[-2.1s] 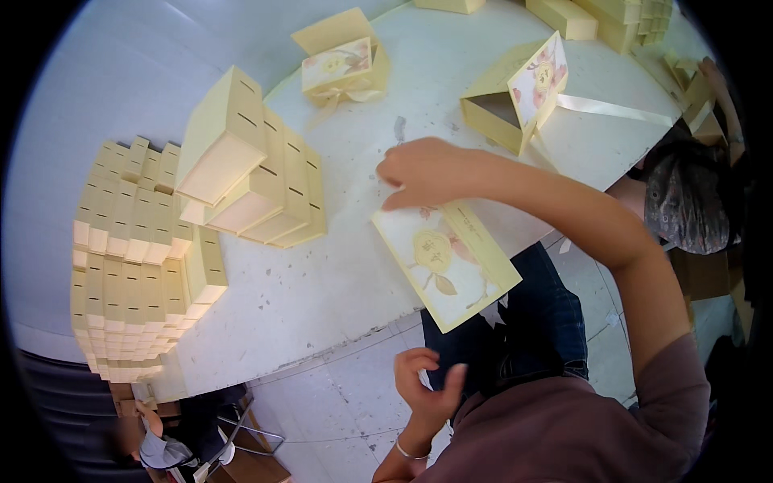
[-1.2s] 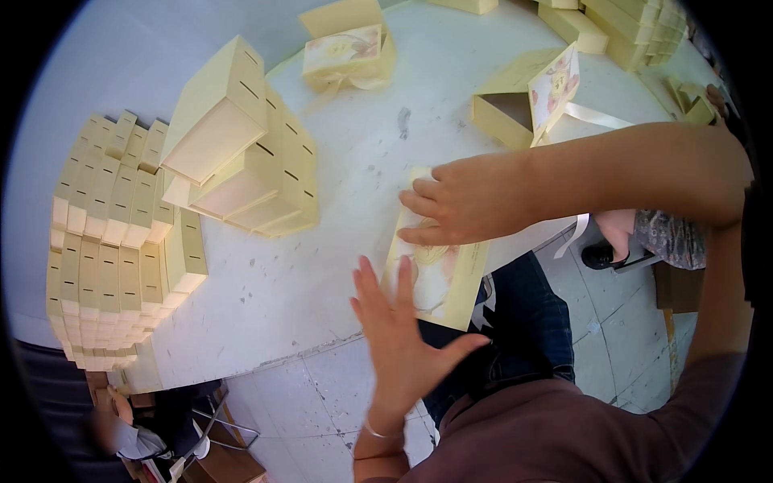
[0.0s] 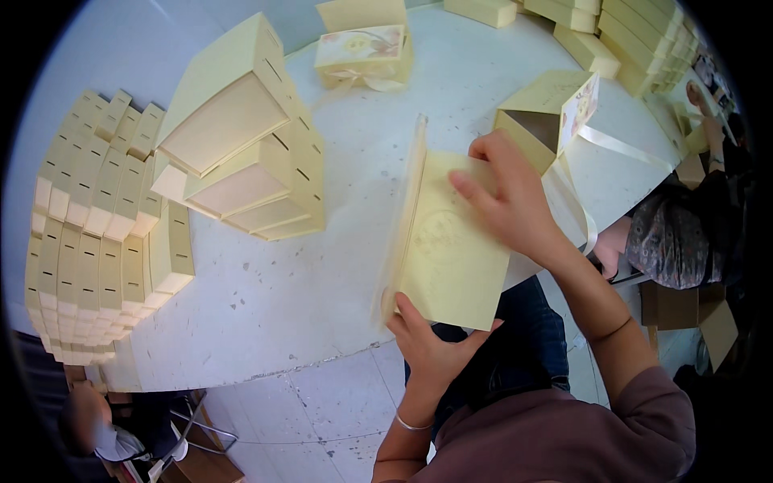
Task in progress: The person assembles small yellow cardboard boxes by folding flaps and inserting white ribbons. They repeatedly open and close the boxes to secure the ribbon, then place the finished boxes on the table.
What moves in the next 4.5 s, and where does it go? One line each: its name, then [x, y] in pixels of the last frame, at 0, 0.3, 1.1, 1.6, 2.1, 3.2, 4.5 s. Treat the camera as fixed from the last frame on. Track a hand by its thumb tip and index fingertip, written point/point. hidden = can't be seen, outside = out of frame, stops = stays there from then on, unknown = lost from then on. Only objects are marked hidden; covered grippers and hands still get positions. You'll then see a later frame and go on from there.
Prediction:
yellow floral gift box: [449, 239] [476, 251] [532, 279] [514, 296] [514, 296] [514, 296] [546, 349]
white satin ribbon: hidden [476, 254] [493, 294] [503, 320] [509, 288] [558, 282] hidden
left hand: [494, 320]/[389, 290] [489, 326]/[395, 287] [436, 293]/[431, 275] [467, 347]/[423, 344] [491, 381]/[494, 359] [506, 281]/[509, 265] [531, 407]/[546, 399]
right hand: [456, 176]/[476, 161] [559, 130]/[541, 185] [489, 261]/[484, 253] [497, 298]/[510, 303] [535, 220]/[531, 214] [560, 284]/[521, 306] [553, 318]/[538, 303]

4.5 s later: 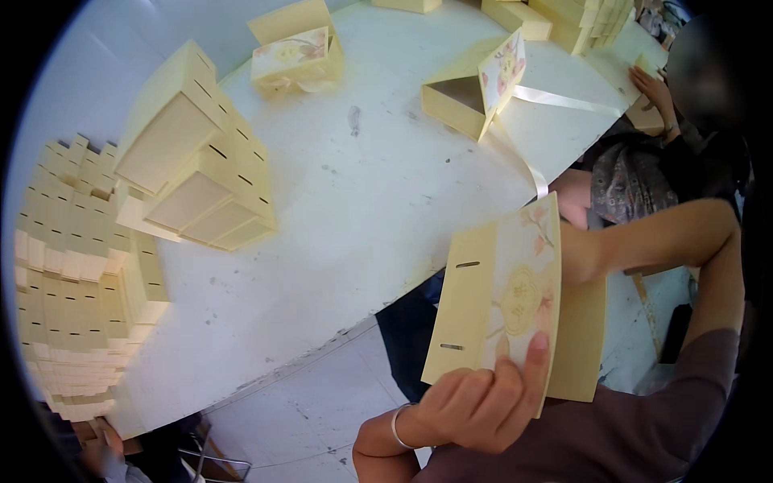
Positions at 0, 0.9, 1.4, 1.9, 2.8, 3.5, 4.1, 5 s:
yellow floral gift box: [507, 304] [467, 261] [414, 237] [411, 232] [405, 233] [405, 233] [405, 226] [414, 219]
white satin ribbon: hidden [462, 285] [403, 262] [399, 269] [400, 260] [380, 204] [379, 194] [404, 185]
left hand: [505, 366]/[518, 354] [442, 348]/[423, 343] [300, 288]/[291, 288] [291, 286]/[283, 267] [313, 230]/[309, 228] [437, 331]/[425, 319] [359, 262]/[354, 254] [394, 296]/[373, 281]
right hand: [510, 275]/[491, 262] [426, 211]/[418, 222] [404, 197]/[415, 198] [368, 212]/[373, 215] [369, 211]/[363, 210] [416, 261]/[400, 262] [400, 256]/[404, 257] [419, 297]/[405, 283]

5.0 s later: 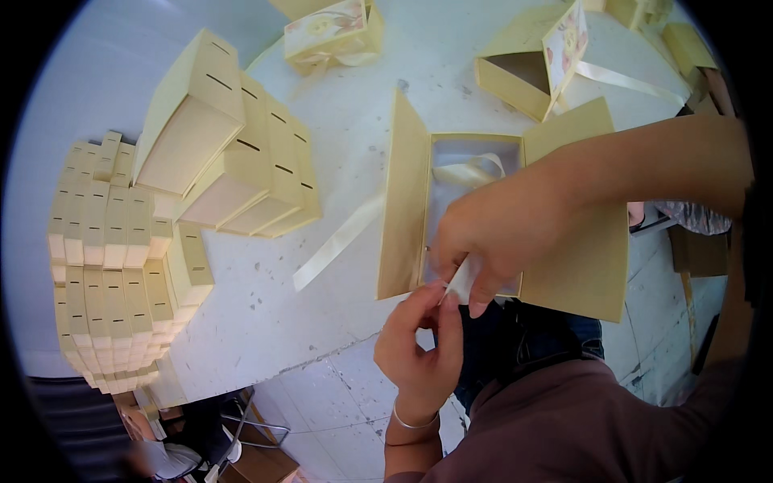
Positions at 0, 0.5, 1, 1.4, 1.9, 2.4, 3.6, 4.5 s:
yellow floral gift box: [476, 215] [477, 211] [484, 216] [484, 215] [494, 216] [494, 215] [497, 208] [577, 101]
white satin ribbon: [465, 175] [459, 181] [470, 180] [476, 180] [488, 179] [489, 178] [358, 260] [500, 117]
yellow floral gift box with ribbon: [531, 63] [531, 63] [531, 63] [531, 63] [531, 63] [531, 63] [531, 63] [545, 7]
left hand: [447, 298]/[426, 283] [407, 275]/[398, 275] [421, 276]/[425, 286] [420, 278]/[425, 288] [415, 282]/[423, 299] [415, 286]/[424, 294] [241, 322]/[224, 318] [504, 147]/[499, 130]
right hand: [474, 305]/[460, 285] [477, 243]/[487, 234] [467, 247]/[489, 242] [461, 257]/[480, 250] [472, 260]/[489, 255] [463, 261]/[477, 258] [566, 260]/[531, 202] [651, 102]/[639, 104]

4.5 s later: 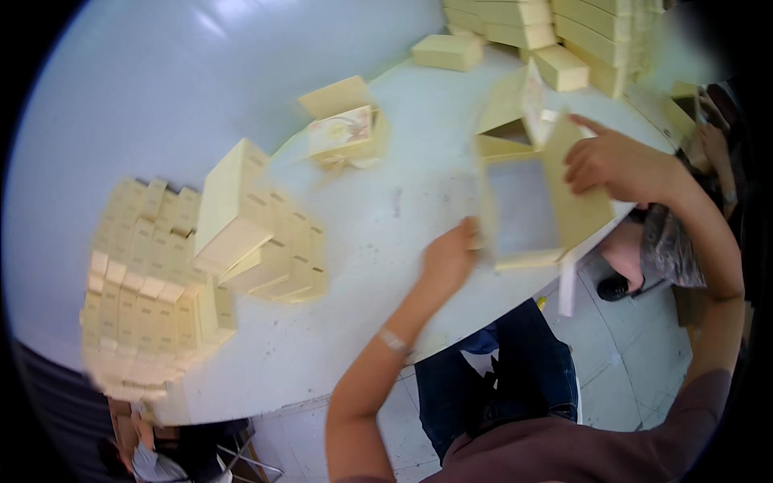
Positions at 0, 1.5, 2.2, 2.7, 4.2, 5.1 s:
yellow floral gift box: [527, 205] [595, 137] stops
yellow floral gift box: [234, 205] [409, 307] [437, 321] [450, 326] [436, 307] [416, 323]
white satin ribbon: [465, 223] [559, 208] stops
left hand: [476, 244]/[473, 228] [404, 356]/[368, 341] [429, 388]/[419, 357] [459, 372]/[423, 344] [453, 366]/[395, 330] [407, 368]/[372, 350]
right hand: [603, 188]/[591, 193] [468, 301]/[476, 288] [337, 256]/[362, 246] [398, 285]/[393, 267] [405, 260]/[420, 250] [496, 314]/[492, 303]

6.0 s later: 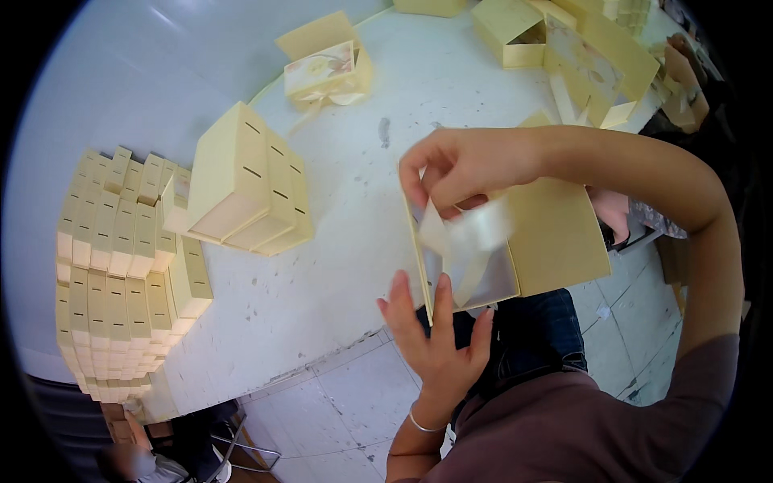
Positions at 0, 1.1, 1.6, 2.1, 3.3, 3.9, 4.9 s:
yellow floral gift box: [471, 235] [455, 233] [450, 230] [452, 234] [453, 230] [455, 230] [489, 216]
white satin ribbon: [465, 239] [482, 252] [460, 243] [458, 246] [478, 256] [479, 266] [513, 229]
left hand: [481, 308]/[436, 273] [513, 317]/[504, 321] [398, 265]/[368, 232] [398, 269]/[381, 240] [388, 273]/[365, 245] [390, 273]/[369, 247] [405, 217]/[403, 211]
right hand: [445, 210]/[439, 214] [413, 187]/[401, 173] [452, 168]/[428, 151] [457, 187]/[437, 183] [422, 238]/[426, 238] [411, 215]/[408, 219] [427, 207]/[417, 195]

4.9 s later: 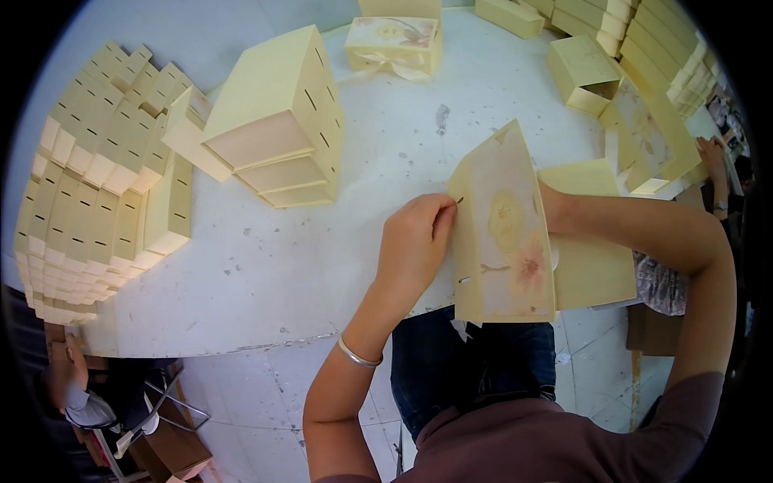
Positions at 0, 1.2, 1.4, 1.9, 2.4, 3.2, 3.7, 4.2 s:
yellow floral gift box: [519, 235] [498, 242] [490, 247] [492, 247] [494, 248] [494, 248] [529, 221] [494, 241]
white satin ribbon: [553, 256] [462, 223] [469, 221] [499, 200] [498, 202] [367, 234] [403, 231] [378, 301]
left hand: [450, 210]/[448, 203] [470, 304]/[424, 251] [429, 299]/[424, 287] [433, 292]/[430, 289] [442, 290]/[434, 259] [231, 286]/[219, 277] [369, 237]/[357, 220] [338, 362]/[329, 367]
right hand: [472, 207]/[464, 192] [485, 298]/[481, 293] [489, 286]/[491, 283] [490, 272]/[488, 270] [462, 276]/[462, 278] [522, 333]/[515, 304] [574, 288]/[558, 275] [545, 312]/[553, 303]

